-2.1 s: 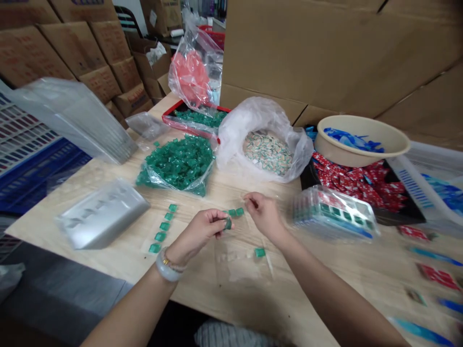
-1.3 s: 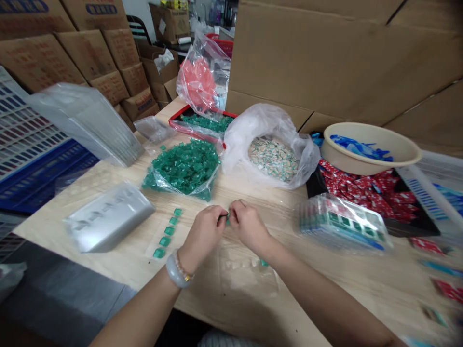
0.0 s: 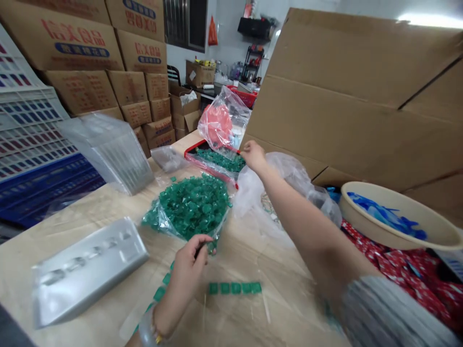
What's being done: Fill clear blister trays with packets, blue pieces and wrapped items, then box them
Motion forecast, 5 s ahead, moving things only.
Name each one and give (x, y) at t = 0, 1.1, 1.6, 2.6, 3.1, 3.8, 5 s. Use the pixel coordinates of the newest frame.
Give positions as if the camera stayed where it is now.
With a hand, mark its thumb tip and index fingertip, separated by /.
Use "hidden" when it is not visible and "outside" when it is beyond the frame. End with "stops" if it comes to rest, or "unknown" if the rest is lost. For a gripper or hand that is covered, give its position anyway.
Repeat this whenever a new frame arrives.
left hand: (208, 247)/(213, 241) (266, 321)/(258, 324) outside outside (209, 244)/(212, 236) (211, 174)/(211, 171) (221, 202)/(217, 198)
right hand: (243, 153)/(242, 150) (265, 334)/(255, 324) outside outside (271, 331)/(263, 303) (223, 194)/(221, 190) (220, 197)/(221, 195)

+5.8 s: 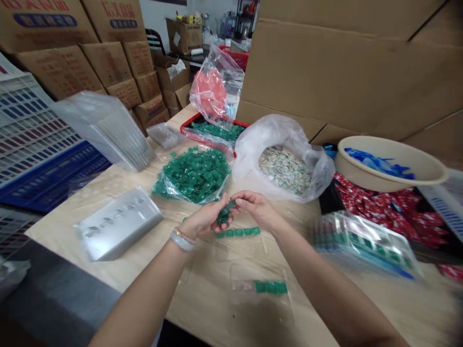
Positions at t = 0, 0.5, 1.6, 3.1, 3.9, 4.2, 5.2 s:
handful of green packets: (225, 213) (242, 229) (246, 301) (251, 274) (289, 226) (306, 230) hidden
left hand: (231, 194)/(236, 210) (248, 227)/(249, 223) (251, 298)/(252, 295) (253, 273)/(251, 266) (295, 231)/(296, 230) (312, 230)/(309, 231) (292, 225)/(295, 230)
right hand: (236, 201)/(232, 199) (253, 229)/(250, 225) (253, 297)/(242, 291) (257, 276)/(256, 274) (296, 230)/(294, 232) (312, 235)/(307, 228) (311, 232)/(304, 223)

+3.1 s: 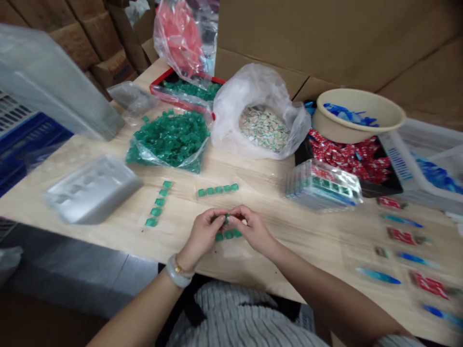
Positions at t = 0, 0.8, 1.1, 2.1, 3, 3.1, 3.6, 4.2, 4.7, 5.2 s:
handful of green packets: (226, 219) (263, 179) (276, 181) hidden hidden hidden hidden hidden hidden hidden
left hand: (227, 217)/(226, 213) (267, 183)/(268, 182) (281, 179)/(279, 181) (266, 179)/(268, 184) (237, 92)/(234, 107) unknown
right hand: (230, 219)/(230, 218) (268, 182)/(266, 184) (281, 183)/(277, 178) (282, 183)/(277, 177) (262, 169)/(257, 165) (261, 169)/(256, 165) (259, 168)/(255, 162) (270, 175)/(266, 174) (261, 165)/(265, 156) (196, 128)/(195, 128)

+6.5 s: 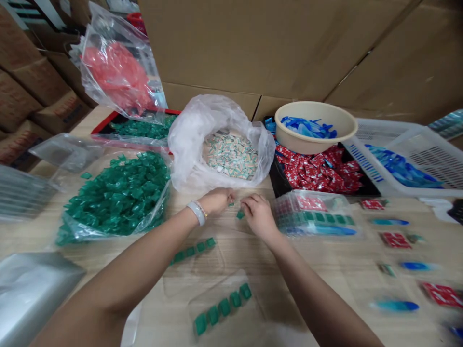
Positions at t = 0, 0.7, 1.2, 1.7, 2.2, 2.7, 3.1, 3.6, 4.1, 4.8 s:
left hand: (232, 201)/(234, 204) (231, 210)/(240, 208) (229, 212)/(239, 210) (229, 211)/(235, 213) (229, 211)/(235, 213) (228, 210)/(235, 211) (229, 211)/(236, 210) (238, 212)/(240, 212) (222, 216)/(226, 215) (117, 156)/(121, 157)
right hand: (242, 207)/(239, 207) (243, 212)/(240, 208) (243, 209)/(238, 202) (243, 213)/(240, 211) (244, 216)/(239, 212) (240, 214)/(238, 211) (241, 220)/(238, 214) (244, 219)/(239, 211) (241, 213)/(237, 211) (192, 187)/(192, 175)

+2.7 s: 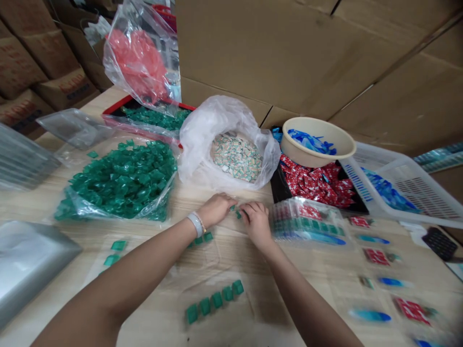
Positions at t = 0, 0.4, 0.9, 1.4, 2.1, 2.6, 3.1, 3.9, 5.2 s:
clear blister tray for green packets: (216, 307) (216, 307) (216, 307) (216, 307) (216, 307) (216, 307) (216, 307) (216, 307) (225, 325)
left hand: (231, 208)/(237, 210) (232, 208)/(238, 209) (242, 210)/(243, 210) (225, 213)/(228, 212) (130, 139)/(134, 141) unknown
right hand: (242, 213)/(240, 210) (242, 219)/(239, 212) (247, 217)/(242, 210) (242, 212)/(239, 210) (204, 180)/(205, 168) (143, 137)/(136, 129) (231, 203)/(227, 199) (239, 208)/(236, 200) (270, 324)/(263, 291)

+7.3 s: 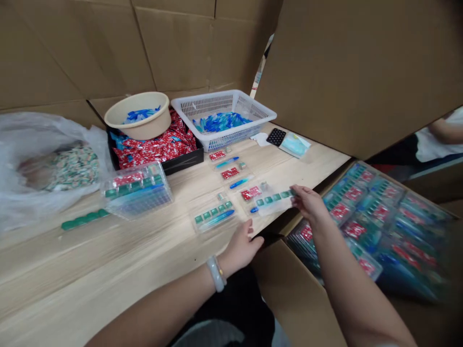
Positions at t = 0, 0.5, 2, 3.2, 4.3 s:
clear blister tray for green packets: (213, 214) (213, 214) (197, 218) (193, 225) (193, 225)
clear blister tray for green packets: (274, 200) (261, 200) (252, 203) stops
clear blister tray for green packets: (85, 221) (85, 221) (85, 221) (101, 238) (245, 176)
clear blister tray with blue piece: (216, 220) (216, 220) (198, 221) (195, 230) (195, 230)
red and white wrapped packet: (218, 154) (218, 154) (204, 154) (188, 215) (188, 215)
left hand: (261, 238)/(253, 220) (259, 226)/(254, 210) (191, 235)/(187, 204) outside unknown
right hand: (289, 187)/(290, 189) (273, 186)/(274, 190) (194, 151)/(195, 153) (41, 311)/(53, 271) (228, 174)/(225, 170)

